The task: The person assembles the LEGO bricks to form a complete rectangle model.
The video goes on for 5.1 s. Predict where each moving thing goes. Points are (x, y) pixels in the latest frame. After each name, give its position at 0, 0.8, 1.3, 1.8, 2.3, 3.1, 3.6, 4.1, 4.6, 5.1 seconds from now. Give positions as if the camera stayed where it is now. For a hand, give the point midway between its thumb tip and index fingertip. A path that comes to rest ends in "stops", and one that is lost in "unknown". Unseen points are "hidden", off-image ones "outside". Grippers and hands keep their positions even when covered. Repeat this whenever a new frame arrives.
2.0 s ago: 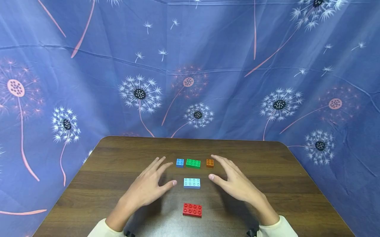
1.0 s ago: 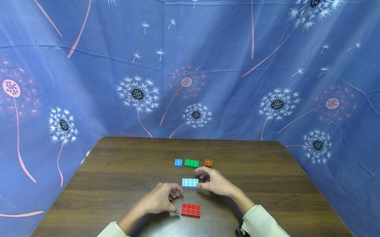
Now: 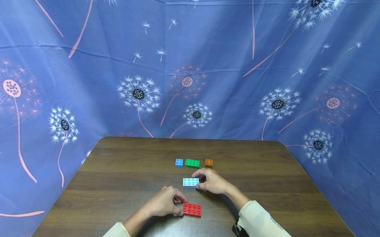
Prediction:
red 2x4 LEGO brick: (192, 209) (192, 210) (190, 210) (182, 196) (179, 192) (180, 193) (180, 193) (181, 194) (182, 193) (185, 194)
pale blue 2x4 LEGO brick: (191, 182) (192, 184) (198, 186) (208, 187) (212, 191) (208, 193) (207, 194) (207, 193) (202, 194) (202, 194)
left hand: (188, 212) (189, 213) (188, 211) (179, 199) (175, 195) (177, 195) (177, 196) (177, 196) (180, 196) (182, 197)
right hand: (197, 184) (199, 186) (204, 188) (216, 190) (219, 193) (215, 196) (215, 197) (214, 197) (210, 197) (209, 197)

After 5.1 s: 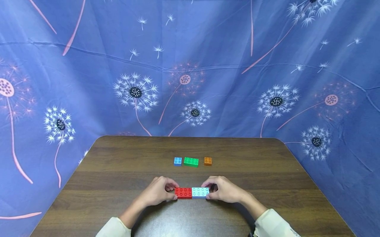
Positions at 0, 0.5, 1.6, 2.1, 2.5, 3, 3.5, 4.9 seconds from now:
right hand: (208, 196) (208, 196) (204, 168) (203, 163) (201, 162) (199, 163) (198, 164) (202, 169)

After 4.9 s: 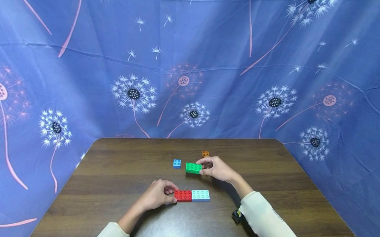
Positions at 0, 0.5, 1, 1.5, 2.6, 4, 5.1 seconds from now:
green 2x4 LEGO brick: (194, 169) (192, 175) (191, 182) (192, 187) (192, 192) stops
left hand: (180, 199) (180, 199) (180, 199) (180, 199) (180, 198) (187, 194) (189, 194)
right hand: (201, 170) (199, 177) (199, 183) (200, 190) (199, 194) stops

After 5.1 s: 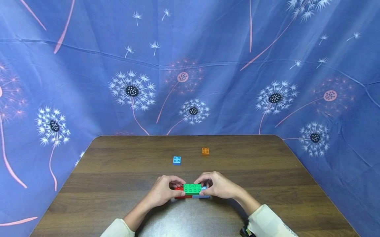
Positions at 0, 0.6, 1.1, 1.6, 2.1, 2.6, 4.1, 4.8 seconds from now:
right hand: (199, 192) (200, 192) (199, 192) (200, 193) (200, 193) (200, 194) (201, 188) (204, 175)

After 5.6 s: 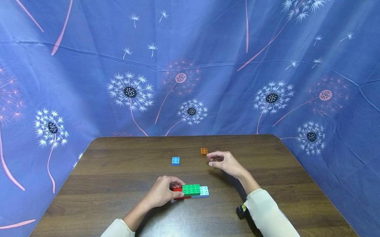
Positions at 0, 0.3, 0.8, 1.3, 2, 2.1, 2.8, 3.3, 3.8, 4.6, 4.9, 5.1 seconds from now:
right hand: (212, 162) (212, 159) (213, 156) (213, 154) (213, 153) (213, 152) (210, 151) (209, 152) (208, 152) (209, 153) stops

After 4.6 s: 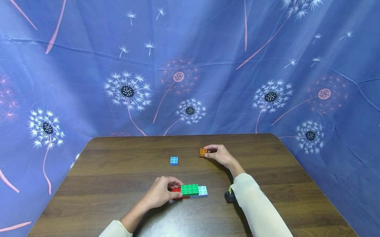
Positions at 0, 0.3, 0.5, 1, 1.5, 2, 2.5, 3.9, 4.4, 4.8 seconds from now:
orange 2x2 LEGO brick: (203, 153) (203, 154) (202, 155) (201, 157) (201, 159) (203, 163) (202, 168) (203, 185) stops
right hand: (208, 153) (207, 154) (206, 155) (206, 158) (206, 160) (208, 164) (206, 169) (207, 188) (207, 191) (207, 191)

